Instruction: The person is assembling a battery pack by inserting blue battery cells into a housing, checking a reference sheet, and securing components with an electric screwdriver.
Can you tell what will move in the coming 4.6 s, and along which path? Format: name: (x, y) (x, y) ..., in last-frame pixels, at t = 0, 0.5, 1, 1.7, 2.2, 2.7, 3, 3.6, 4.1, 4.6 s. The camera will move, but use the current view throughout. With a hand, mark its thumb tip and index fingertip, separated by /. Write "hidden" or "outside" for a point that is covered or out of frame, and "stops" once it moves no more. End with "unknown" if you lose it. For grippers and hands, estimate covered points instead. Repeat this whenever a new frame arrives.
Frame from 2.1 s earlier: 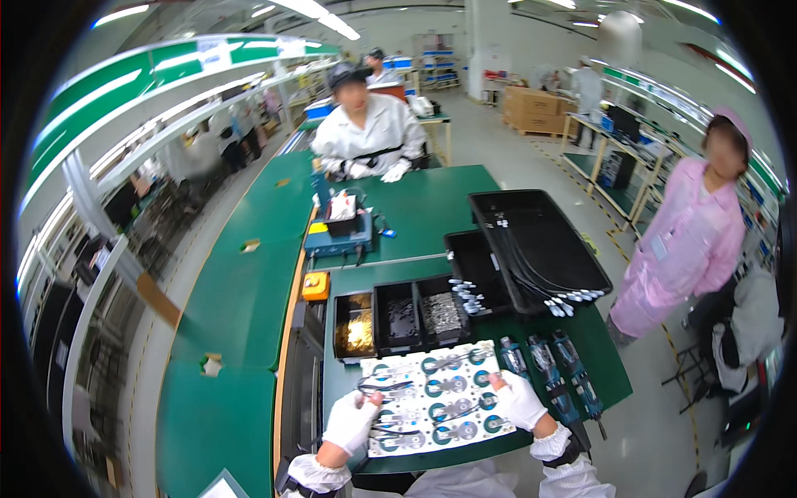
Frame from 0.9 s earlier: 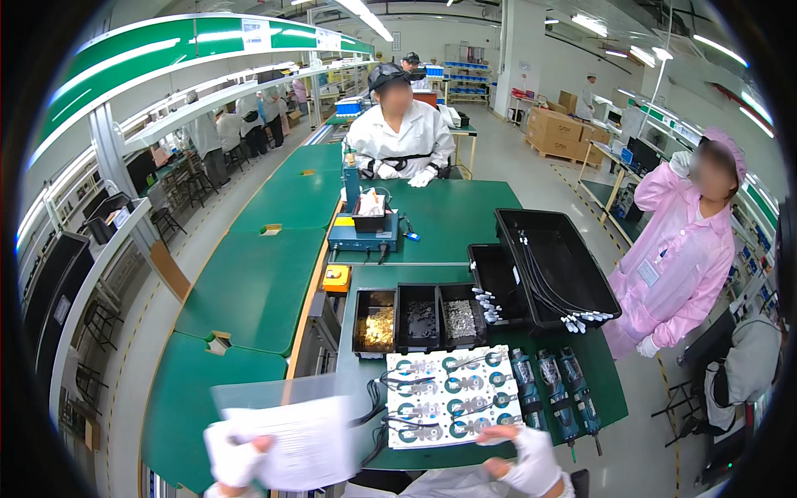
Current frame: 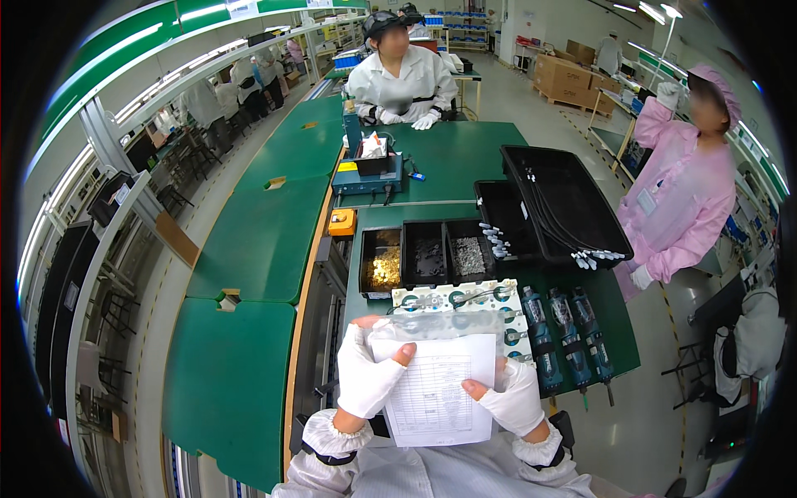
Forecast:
paper sheet in clear plastic sleeve: (437, 382) (451, 388) (442, 398) (441, 398) (432, 361) (415, 379) (421, 386) (424, 398) (623, 490) outside
left hand: (418, 348)/(390, 324) (396, 365)/(388, 345) (410, 395)/(386, 356) (412, 388)/(399, 356) (381, 357)/(353, 339) (334, 395)/(345, 373) (372, 409)/(361, 394) (386, 412)/(381, 404) (350, 416)/(367, 404) (357, 464)/(386, 456)
right hand: (469, 384)/(468, 370) (471, 395)/(475, 384) (471, 403)/(468, 388) (472, 406)/(473, 396) (480, 401)/(469, 375) (474, 399)/(466, 393) (482, 402)/(472, 394) (490, 405)/(489, 403) (670, 494)/(670, 485) outside

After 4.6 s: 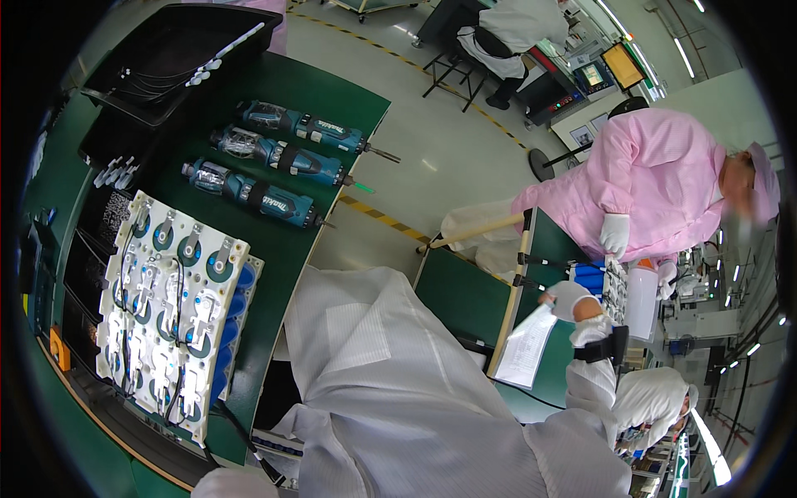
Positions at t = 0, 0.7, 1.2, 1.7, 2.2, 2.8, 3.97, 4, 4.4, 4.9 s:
paper sheet in clear plastic sleeve: (526, 345) (527, 370) hidden hidden hidden hidden hidden hidden hidden hidden
teal electric screwdriver: (253, 194) (253, 194) (242, 181) (261, 91) (125, 66) (111, 62) (99, 83) (105, 78) (82, 90) (75, 139)
left hand: outside outside (238, 355)/(219, 349) (238, 360)/(231, 360) (252, 433)/(227, 431) (214, 411)/(199, 393) (211, 400)/(203, 395) stops
right hand: (554, 313)/(545, 300) (496, 323)/(502, 319) (278, 210)/(283, 176) (306, 162)/(289, 143) (187, 61)/(132, 149) (202, 55)/(127, 151) (208, 118)/(155, 175) (210, 118)/(155, 171) (204, 170)/(153, 171) (209, 183)/(186, 220)

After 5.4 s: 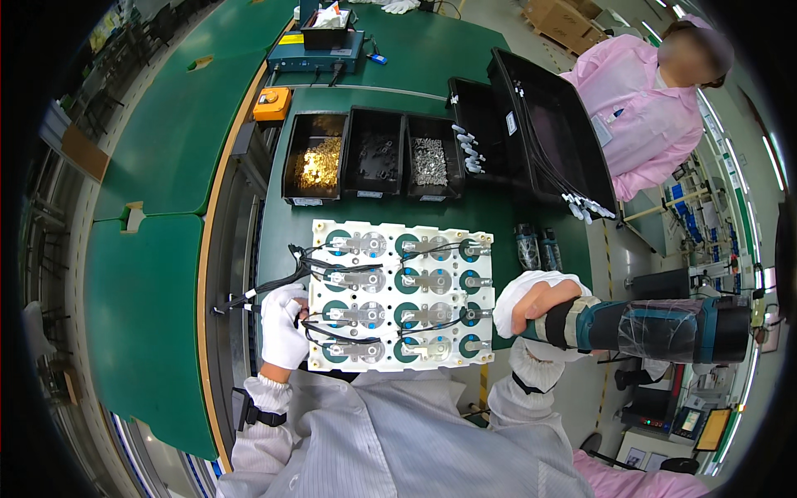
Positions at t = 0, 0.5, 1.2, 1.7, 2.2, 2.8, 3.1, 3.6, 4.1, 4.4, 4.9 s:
teal electric screwdriver: (641, 330) (656, 378) (658, 323) (511, 262) (510, 276) stops
black cable with white ends: hidden hidden hidden hidden hidden (369, 322) (282, 396) (416, 369) (439, 344) (436, 341) (395, 393)
left hand: (306, 315)/(306, 303) (300, 308)/(304, 296) (241, 258)/(257, 248) (445, 160)/(434, 152) (465, 176)/(454, 175) (378, 452)/(401, 386) (218, 316)/(243, 357) (437, 336)/(432, 312) (449, 343)/(454, 337) (446, 338)/(449, 330) (444, 316)/(432, 329)
right hand: (585, 364)/(531, 315) (566, 382)/(550, 359) (585, 355)/(602, 307) (504, 295)/(516, 294) (494, 332)/(497, 329) (425, 470)/(427, 457) (379, 459)/(379, 450) (527, 339)/(530, 338) (489, 327)/(494, 317) (480, 328)/(486, 315) (471, 326)/(477, 313)

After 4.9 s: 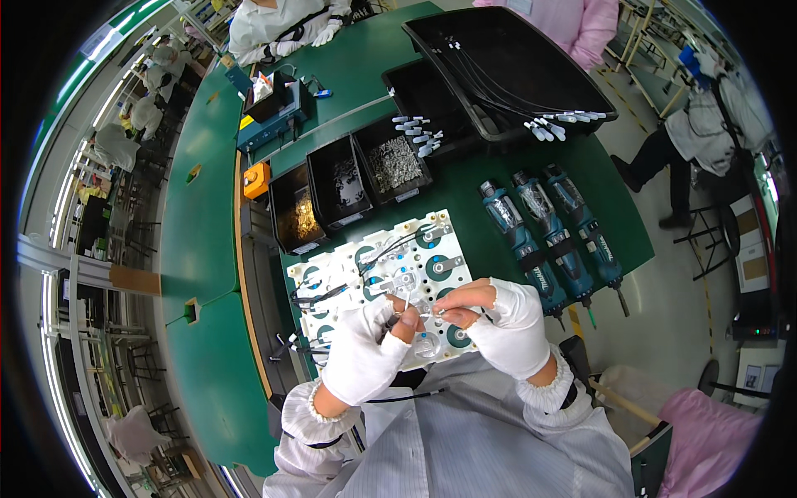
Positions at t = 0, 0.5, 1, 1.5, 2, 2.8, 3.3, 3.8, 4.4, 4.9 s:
black cable with white ends: (374, 398) (398, 396) (420, 341) (406, 340) (365, 397) (459, 333) (454, 336) (408, 352) (363, 366) (369, 363)
left hand: (412, 314)/(410, 329) (429, 327)/(427, 328) (424, 336)/(440, 312) (428, 327)/(436, 305) (340, 294)/(343, 263) (447, 348)/(444, 343) (447, 344)/(445, 339) (463, 338)/(462, 332) (317, 359)/(312, 365) (306, 345)/(303, 349)
right hand: (446, 316)/(442, 302) (455, 309)/(450, 295) (456, 321)/(445, 309) (465, 332)/(455, 321) (495, 339)/(484, 335) (483, 326)/(480, 314) (499, 333)/(476, 333) (509, 334)/(490, 328) (495, 329)/(497, 327) (497, 316)/(504, 314)

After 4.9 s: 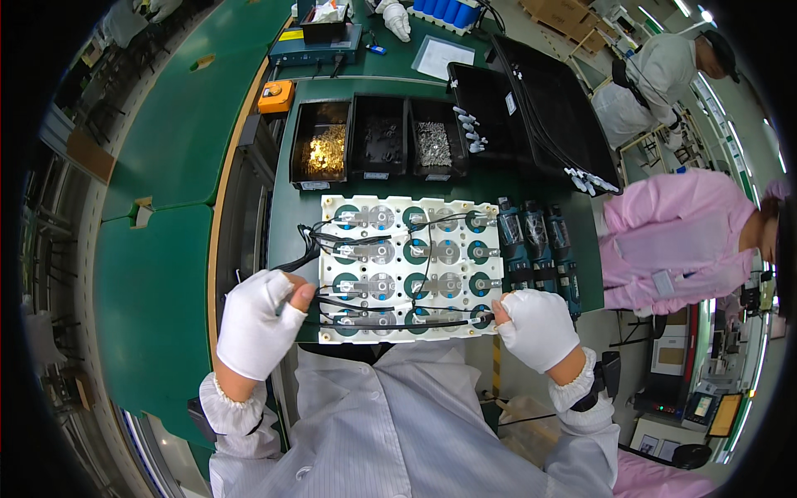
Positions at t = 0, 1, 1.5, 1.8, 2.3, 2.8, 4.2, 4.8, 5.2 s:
black cable with white ends: (380, 326) (335, 325) (341, 316) (394, 322) stops
black cable with white ends: hidden hidden hidden (553, 131) (353, 357) (345, 332) hidden (340, 360) (336, 374)
left hand: (310, 290)/(300, 295) (448, 323)/(439, 321) (457, 326)/(444, 320) (471, 307)/(461, 300) (355, 127)/(363, 123) (441, 268)/(428, 256) (504, 251)/(495, 244) (444, 266)/(452, 264) (452, 274)/(460, 269)
right hand: (501, 309)/(506, 309) (497, 314)/(501, 311) (565, 218)/(575, 214) (582, 188)/(586, 183) (361, 464)/(353, 455) (492, 287)/(502, 275) (517, 236)/(514, 230) (501, 274)/(506, 266) (503, 281)/(500, 272)

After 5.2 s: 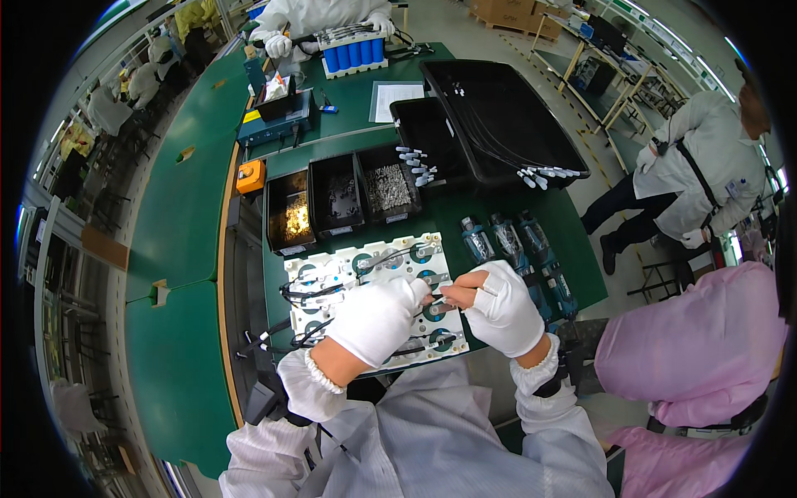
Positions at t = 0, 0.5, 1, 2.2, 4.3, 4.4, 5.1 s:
teal electric screwdriver: (479, 245) (479, 245) (479, 245) (583, 270) (488, 260) (486, 253) (470, 249)
black cable with white ends: (318, 405) (314, 341) (344, 331) (353, 332) (344, 329) stops
left hand: (412, 306)/(419, 299) (435, 314)/(432, 305) (290, 321)/(285, 319) (436, 324)/(439, 313) (122, 464)/(120, 462) (124, 464)/(121, 462) unknown
right hand: (462, 302)/(451, 295) (474, 311)/(454, 305) (460, 309)/(450, 304) (549, 327)/(532, 285) (489, 289)/(508, 283) (487, 275)/(504, 268) (449, 278)/(456, 275)

